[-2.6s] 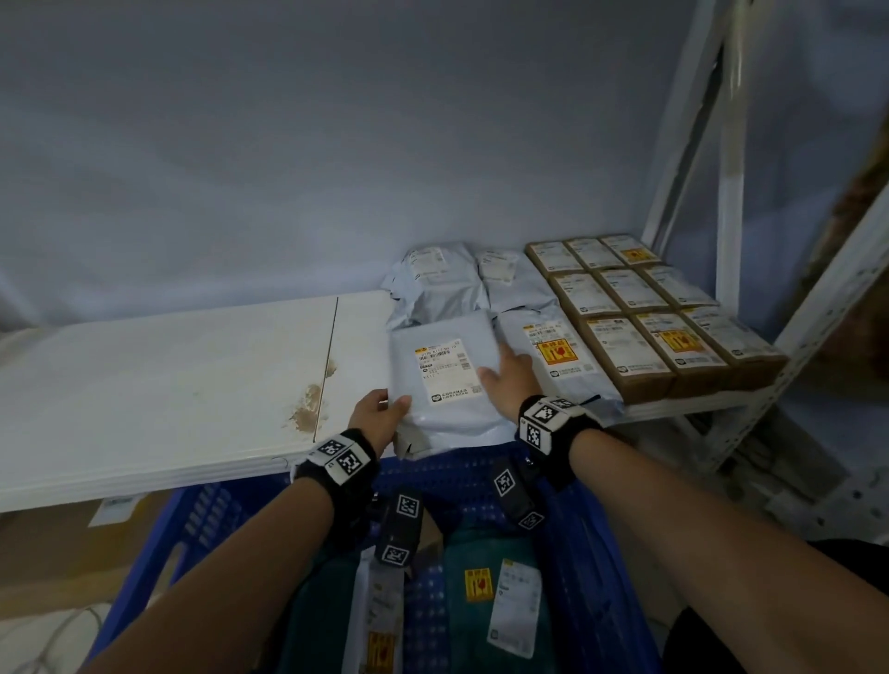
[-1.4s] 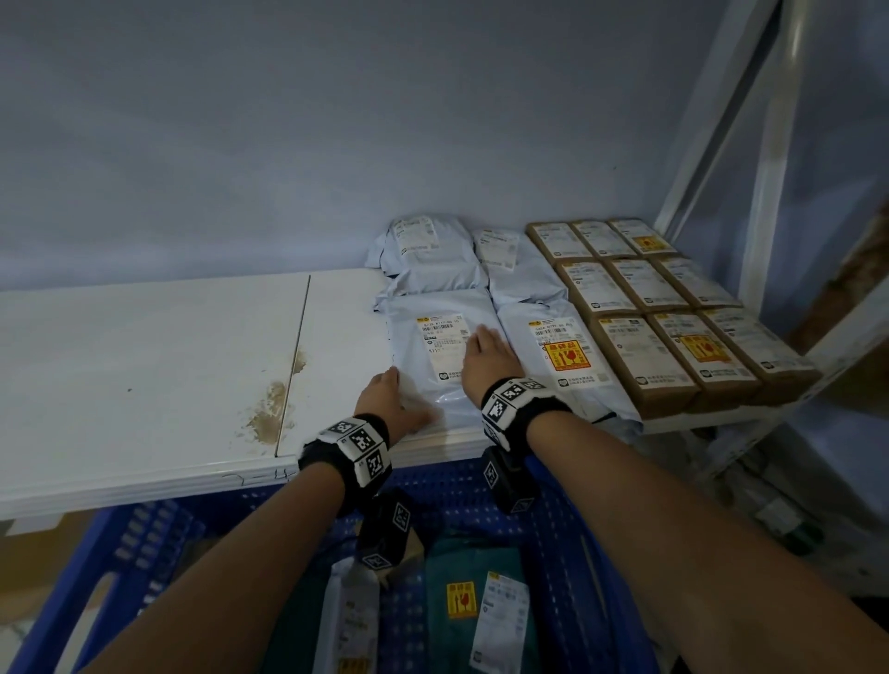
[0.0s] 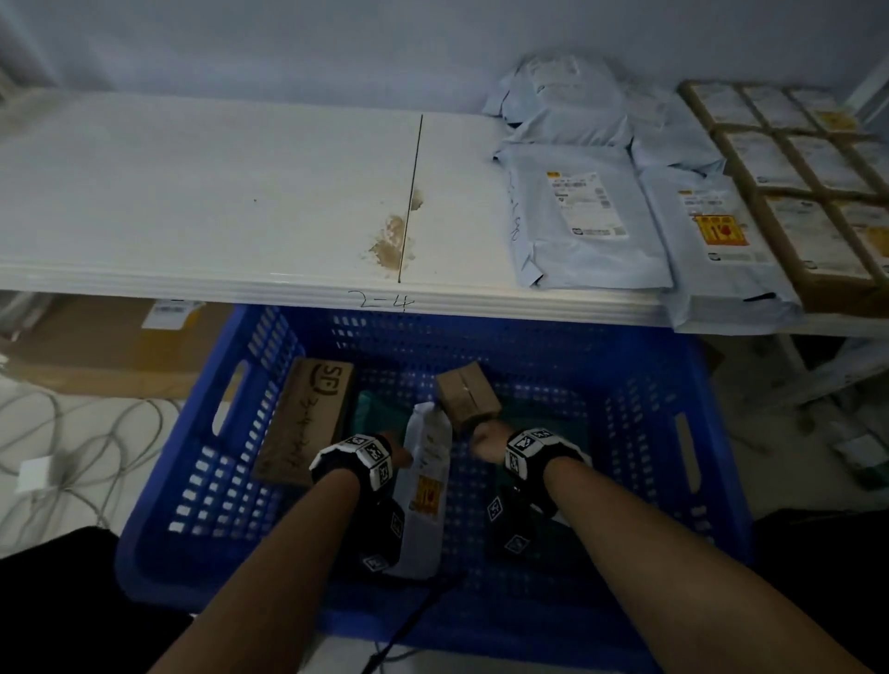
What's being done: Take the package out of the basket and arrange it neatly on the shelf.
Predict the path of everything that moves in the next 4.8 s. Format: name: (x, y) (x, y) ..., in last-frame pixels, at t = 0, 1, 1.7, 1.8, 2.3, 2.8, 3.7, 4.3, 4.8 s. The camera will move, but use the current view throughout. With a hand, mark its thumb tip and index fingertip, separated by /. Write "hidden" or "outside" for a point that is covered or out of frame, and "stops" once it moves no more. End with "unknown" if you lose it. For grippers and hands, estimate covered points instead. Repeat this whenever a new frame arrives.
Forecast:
narrow light grey mailer with yellow sticker: (424, 489) (421, 483) (469, 361) (483, 304) (460, 166) (455, 184) (487, 130) stops
right hand: (473, 446)/(476, 449) (426, 471)/(427, 470) (482, 388)/(462, 355) (502, 326)/(482, 296) (477, 172)/(480, 148) (432, 249)/(439, 200) (479, 168)/(482, 162) (484, 155)/(488, 149) (487, 182)/(491, 148)

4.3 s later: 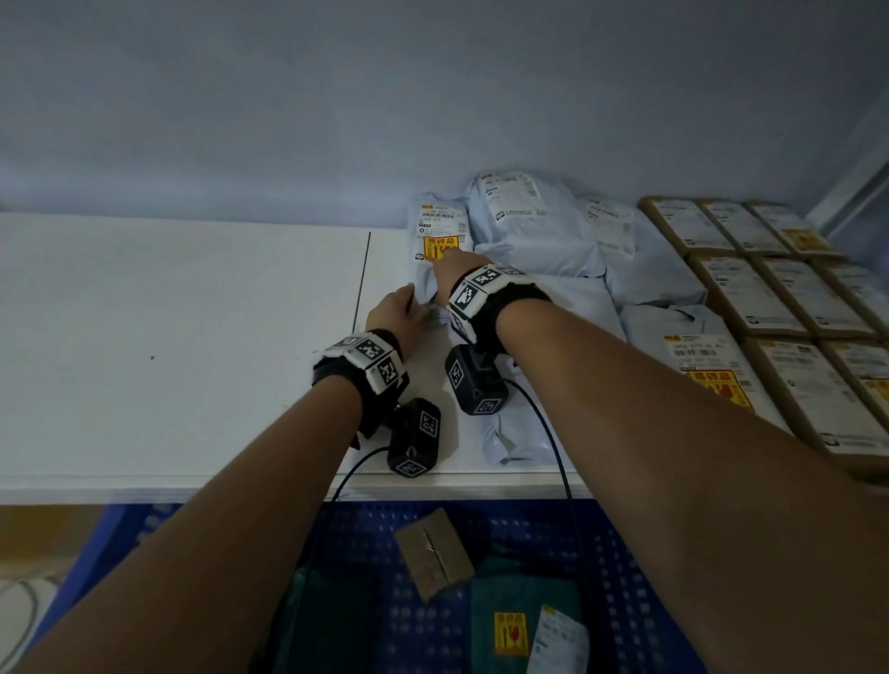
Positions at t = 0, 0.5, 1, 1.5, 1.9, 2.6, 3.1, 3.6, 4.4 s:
large SF cardboard box: outside outside outside outside (217, 629) (234, 609) (238, 638) outside (344, 483)
green mailer with white label only: (328, 625) (328, 625) (328, 625) (328, 625) (328, 625) outside outside outside outside
left hand: (428, 306)/(419, 300) (393, 367)/(400, 334) (367, 506)/(392, 497) (224, 651)/(222, 631) (221, 656)/(191, 604) (245, 625)/(178, 586) (196, 627)/(159, 579) outside/(209, 614) (197, 558)/(214, 456)
right hand: (438, 285)/(444, 274) (441, 326)/(444, 284) (399, 480)/(386, 453) (398, 625)/(400, 633) (312, 660)/(312, 628) outside/(306, 641) (327, 650)/(354, 590) outside/(379, 630) (479, 540)/(470, 498)

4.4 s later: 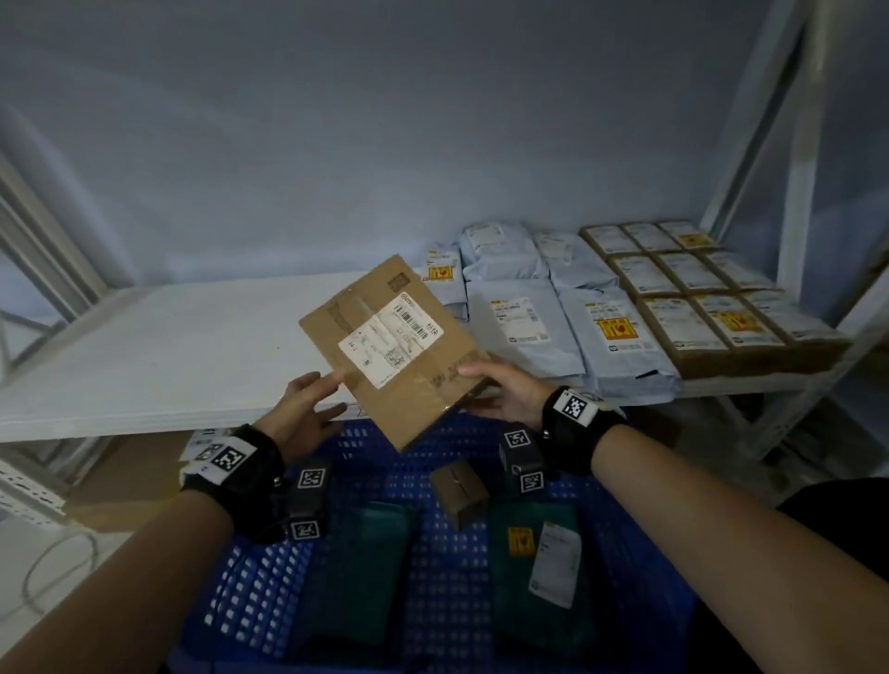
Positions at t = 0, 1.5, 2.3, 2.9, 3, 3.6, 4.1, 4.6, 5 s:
large SF cardboard box: (396, 350) (413, 325) stops
green mailer with yellow sticker: (539, 570) (539, 570) (539, 570) (539, 570) (539, 570) (532, 562) (535, 562) (526, 541) (503, 481)
left hand: (342, 370)/(330, 368) (385, 325)/(374, 349) (319, 435)/(320, 437) (369, 531)/(349, 534) (384, 529)/(371, 534) (482, 552)/(473, 561) (506, 566)/(503, 565) (509, 560)/(488, 530) (462, 513)/(458, 471)
right hand: (457, 373)/(455, 363) (449, 318)/(460, 316) (460, 288)/(481, 285) (482, 445)/(485, 461) (486, 462)/(494, 478) (559, 538)/(580, 527) (555, 559)/(561, 551) (549, 554)/(576, 539) (529, 514)/(535, 475)

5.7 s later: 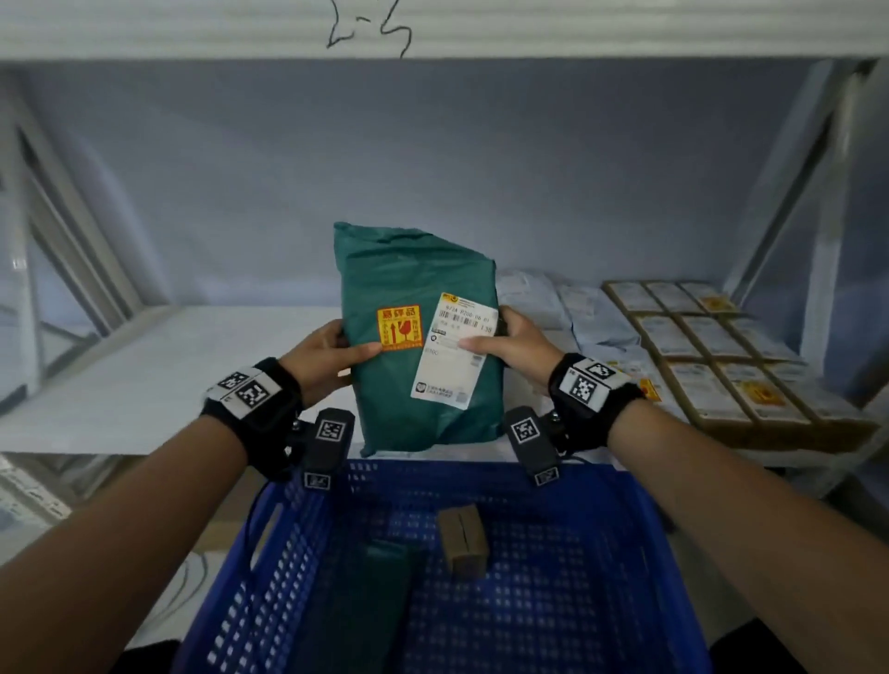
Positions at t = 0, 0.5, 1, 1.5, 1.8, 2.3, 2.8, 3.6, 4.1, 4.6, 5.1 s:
green mailer with yellow sticker: (420, 341) (392, 269) (391, 246) (402, 294) (402, 306) (408, 306) (411, 315) stops
left hand: (379, 348)/(381, 328) (351, 287)/(349, 283) (361, 263)/(357, 260) (375, 316)/(377, 323) (373, 327)/(374, 334) (371, 334)/(383, 330) (363, 345)/(375, 340) (372, 409)/(374, 412) (425, 537)/(430, 541) (438, 541)/(434, 544) (453, 559)/(451, 561)
right hand: (459, 344)/(470, 318) (429, 260)/(440, 249) (435, 255)/(425, 250) (441, 300)/(438, 300) (435, 303)/(437, 307) (459, 309)/(456, 310) (461, 298)/(463, 301) (482, 356)/(479, 357) (468, 489)/(468, 499) (481, 533)/(493, 514) (472, 549)/(479, 530)

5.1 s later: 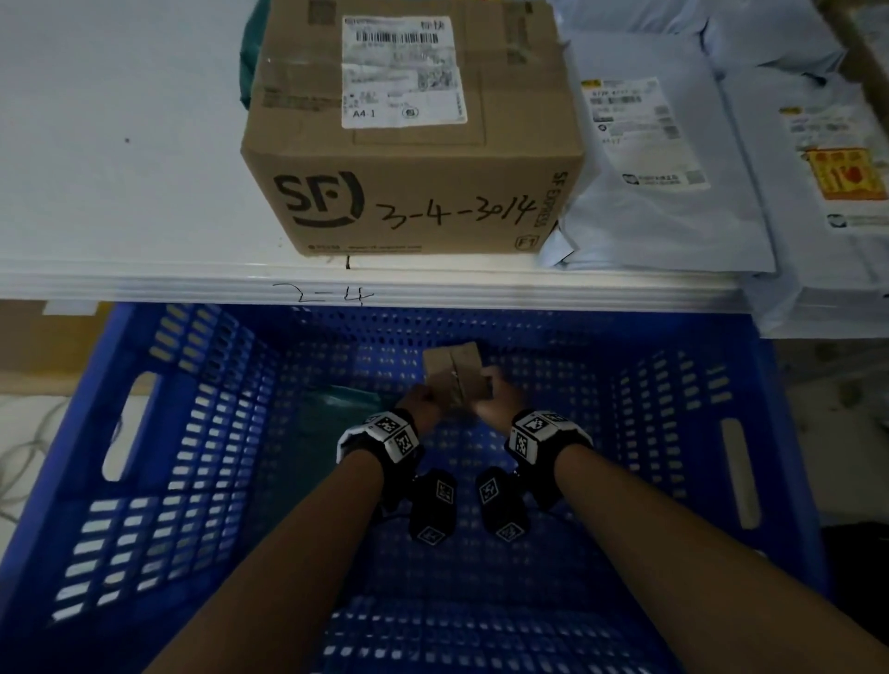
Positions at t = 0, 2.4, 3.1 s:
green mailer with white label only: (317, 452) (238, 430) (179, 112)
left hand: (440, 411)/(437, 409) outside/(29, 613) outside/(0, 176)
right hand: (465, 403)/(475, 376) (191, 586)/(215, 568) (45, 103)/outside

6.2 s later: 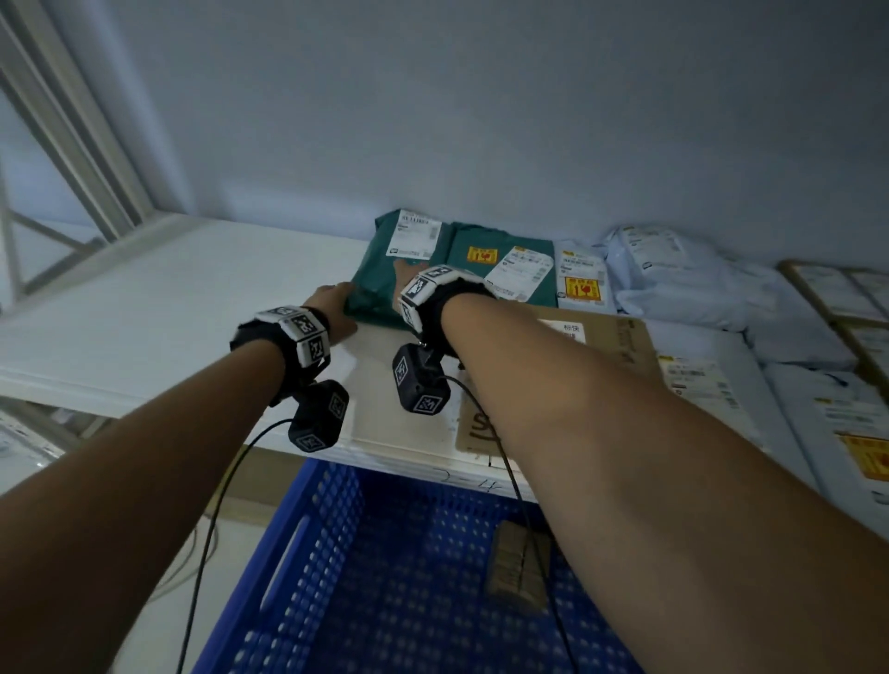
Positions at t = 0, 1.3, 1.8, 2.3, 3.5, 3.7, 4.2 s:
small brown cardboard box: (520, 567) (519, 565) (517, 555) (529, 576) (364, 466) (377, 434) (396, 431)
left hand: (349, 321)/(352, 289) (477, 583)/(468, 549) unknown
right hand: (399, 289)/(402, 270) (537, 606)/(546, 557) (519, 585)/(548, 548) (520, 588)/(571, 552) (353, 567)/(397, 474) (393, 495)/(391, 485) (483, 427)/(390, 475)

